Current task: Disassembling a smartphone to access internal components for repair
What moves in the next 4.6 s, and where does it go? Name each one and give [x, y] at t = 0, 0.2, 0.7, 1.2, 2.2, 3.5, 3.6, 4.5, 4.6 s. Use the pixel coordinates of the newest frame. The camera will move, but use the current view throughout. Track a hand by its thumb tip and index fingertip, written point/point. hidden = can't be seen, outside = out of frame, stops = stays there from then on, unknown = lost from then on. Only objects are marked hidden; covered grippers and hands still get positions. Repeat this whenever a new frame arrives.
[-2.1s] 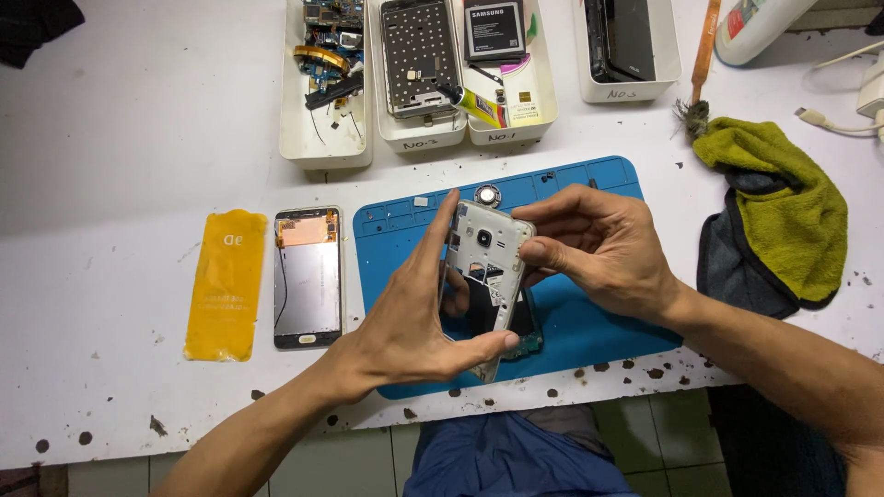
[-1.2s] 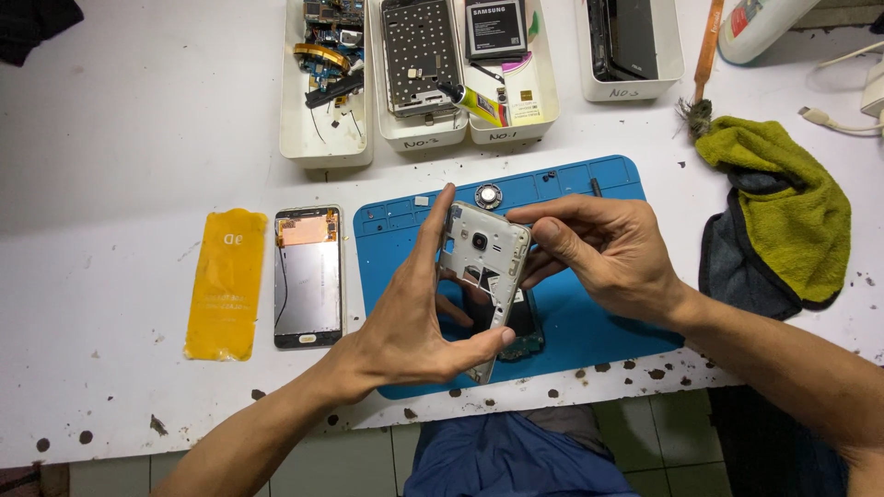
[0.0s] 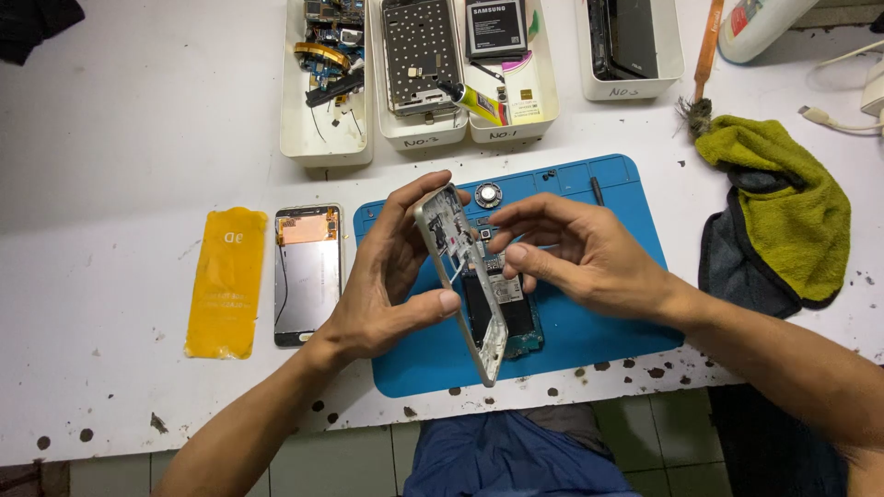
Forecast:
white phone midframe: [464, 283] [463, 287] [455, 281] [428, 291] [427, 299] [425, 308] [426, 310] [417, 329] [416, 329]
left hand: [455, 298]/[445, 179] [442, 298]/[445, 178] [448, 250]/[449, 187] [424, 245]/[434, 209] [422, 261]/[425, 217] [407, 280]/[409, 232] [407, 285]/[406, 235] [397, 298]/[400, 253] [395, 294]/[400, 253]
right hand: [510, 257]/[491, 227] [499, 279]/[484, 267] [500, 287]/[496, 281] [573, 213]/[560, 188] [605, 234]/[632, 234] [594, 228]/[630, 227] [595, 228]/[630, 228] [430, 212]/[438, 220] [430, 212]/[440, 217]

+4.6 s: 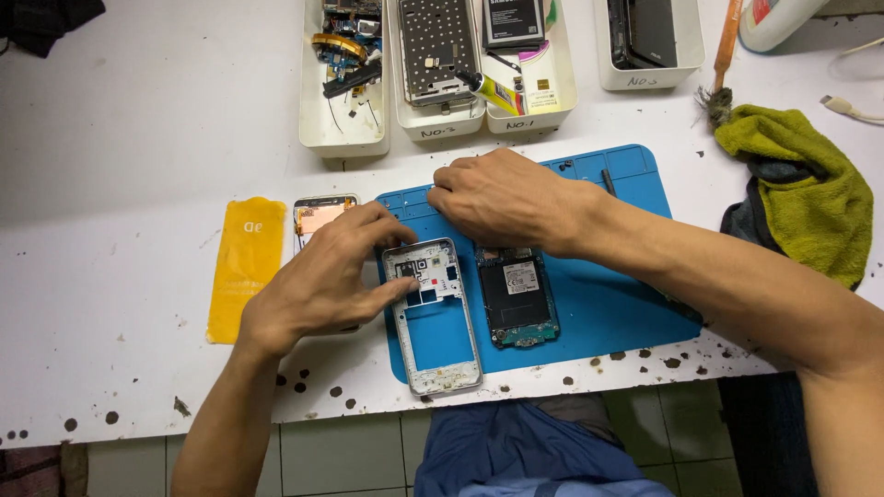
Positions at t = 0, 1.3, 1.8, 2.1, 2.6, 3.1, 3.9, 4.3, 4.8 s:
white phone midframe: [432, 316] [498, 254] [503, 257] [481, 278] [442, 278] [443, 291] stops
small black-handled screwdriver: [609, 185] [609, 185] [609, 185] [609, 185] [609, 185] [609, 185] [609, 185] [624, 180] [634, 161]
left hand: [413, 281]/[418, 241] [460, 306]/[466, 256] [416, 272]/[419, 222] [427, 225]/[449, 183] [403, 225]/[400, 201] [396, 238]/[401, 219] [434, 200]/[422, 200] [465, 222]/[471, 190] [504, 249]/[506, 200]
right hand: [447, 201]/[456, 206] [507, 208]/[504, 232] [504, 212]/[505, 244] [490, 236]/[492, 255] [490, 246]/[482, 241] [559, 174]/[550, 157] [604, 196]/[606, 175] [622, 191]/[588, 181] [650, 176]/[636, 167]

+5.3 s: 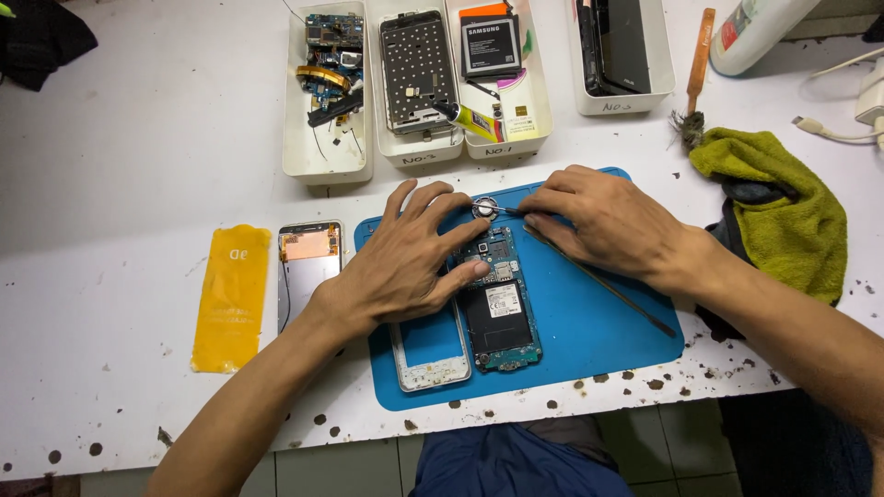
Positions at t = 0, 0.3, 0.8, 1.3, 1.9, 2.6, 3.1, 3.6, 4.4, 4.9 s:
right hand: [526, 216]/[525, 211] [520, 213]/[517, 208] [525, 213]/[521, 206] [542, 220]/[534, 210] [534, 216]/[525, 207] [518, 211]/[507, 204] [529, 212]/[517, 205] [544, 210]/[531, 199] [538, 211]/[536, 208] [516, 211]/[514, 206]

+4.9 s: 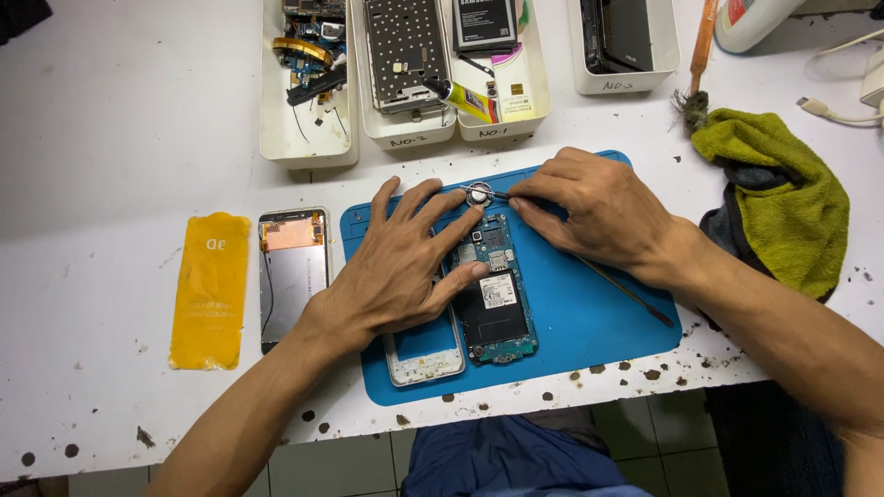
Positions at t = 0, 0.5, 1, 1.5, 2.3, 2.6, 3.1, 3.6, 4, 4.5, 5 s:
small black-handled screwdriver: [503, 196] [503, 195] [518, 200] [501, 198] [520, 201] [506, 202] [513, 200] [517, 194] [505, 193] [503, 197] [520, 196]
right hand: [512, 198]/[509, 192] [516, 201]/[514, 191] [531, 208]/[530, 198] [513, 201]/[510, 193] [532, 207]/[533, 201] [520, 205]/[519, 198] [527, 203]/[526, 196] [533, 191]/[532, 187] [518, 195]/[516, 186] [517, 198]/[515, 191] [535, 193]/[535, 191]

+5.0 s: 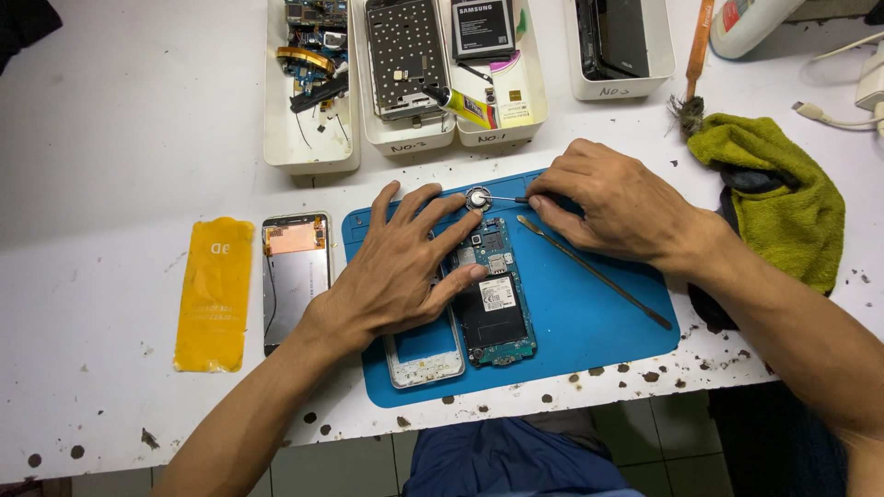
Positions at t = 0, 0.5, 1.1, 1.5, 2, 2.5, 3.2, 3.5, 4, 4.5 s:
small black-handled screwdriver: [518, 200] [513, 199] [501, 204] [520, 202] [502, 201] [512, 205] [519, 202] [517, 205] [506, 204] [507, 202]
right hand: [533, 197]/[533, 195] [523, 203]/[525, 194] [510, 210]/[508, 202] [531, 203]/[533, 197] [515, 203]/[512, 196] [522, 207]/[522, 202] [528, 204]/[530, 198] [529, 209]/[529, 204] [517, 207]/[516, 200] [518, 205]/[517, 199]

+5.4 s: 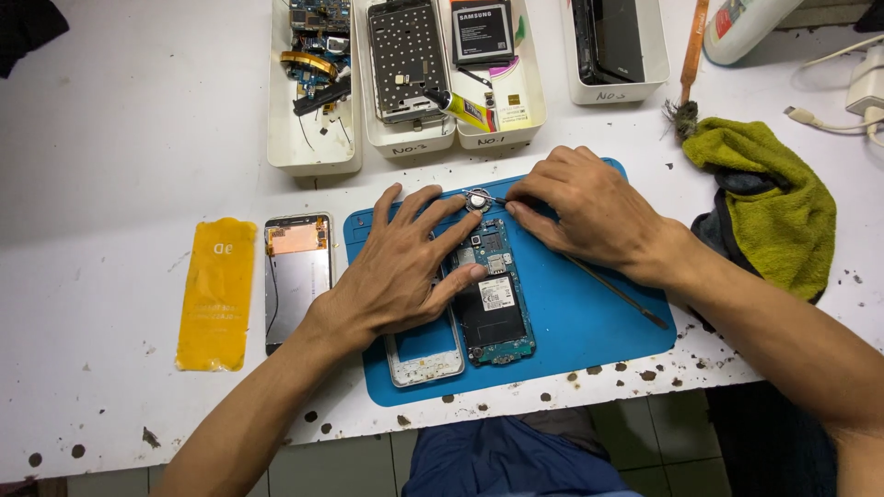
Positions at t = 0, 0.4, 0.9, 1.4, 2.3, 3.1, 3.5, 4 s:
small black-handled screwdriver: [500, 199] [553, 178] [543, 192] [550, 187] [549, 184] [540, 185] stops
left hand: [481, 268]/[481, 216] [481, 266]/[480, 214] [458, 260]/[447, 200] [463, 283]/[448, 225] [437, 238]/[431, 221] [395, 278]/[396, 227] [405, 287]/[405, 232] [408, 284]/[415, 234]
right hand: [510, 203]/[509, 195] [551, 179]/[542, 172] [537, 214]/[521, 185] [532, 203]/[518, 173] [537, 208]/[518, 167] [536, 200]/[513, 162] stops

